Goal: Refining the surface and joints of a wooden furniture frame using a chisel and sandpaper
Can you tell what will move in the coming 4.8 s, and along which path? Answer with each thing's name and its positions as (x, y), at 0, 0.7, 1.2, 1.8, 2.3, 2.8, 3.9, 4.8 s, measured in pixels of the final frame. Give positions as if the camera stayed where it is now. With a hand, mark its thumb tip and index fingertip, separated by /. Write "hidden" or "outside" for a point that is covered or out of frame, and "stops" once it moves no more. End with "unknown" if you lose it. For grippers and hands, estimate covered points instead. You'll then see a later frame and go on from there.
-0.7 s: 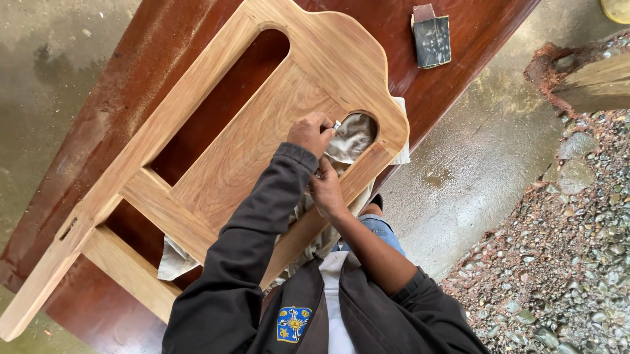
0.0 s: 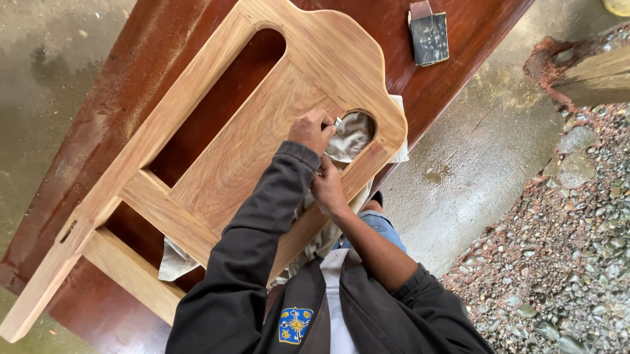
chisel with dark blue handle: (321, 162) (326, 180) (384, 128) (433, 54) (421, 76) (416, 77) (405, 81) (400, 53)
left hand: (333, 129)/(329, 126) (340, 111)/(326, 117) (344, 117)/(327, 116) (382, 88)/(346, 118) (378, 93)/(359, 108) (368, 93)/(353, 106) (357, 101)/(344, 117) (384, 97)/(362, 107)
right hand: (300, 166)/(305, 161) (327, 172)/(329, 165) (383, 133)/(373, 127) (432, 60)/(417, 66) (417, 80)/(393, 84) (407, 84)/(384, 92) (397, 91)/(376, 99) (399, 55)/(372, 68)

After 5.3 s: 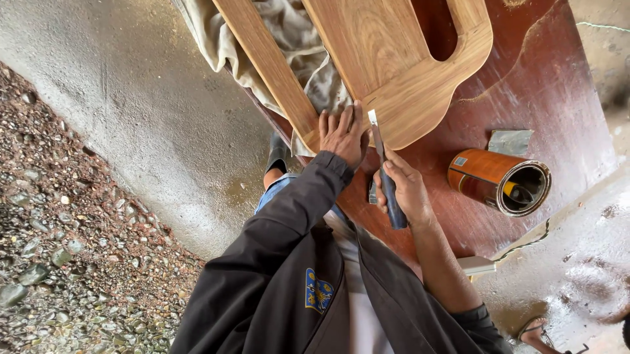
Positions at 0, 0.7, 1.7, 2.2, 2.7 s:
chisel with dark blue handle: (385, 169) (369, 157) (366, 143) (395, 161) (378, 156)
left hand: (369, 129)/(358, 102) (364, 122)/(354, 105) (360, 112)/(348, 93) (378, 125)/(354, 95) (358, 127)/(353, 107)
right hand: (385, 164)/(383, 144) (369, 147)/(366, 130) (362, 138)/(360, 118) (395, 156)/(392, 133) (377, 151)/(372, 130)

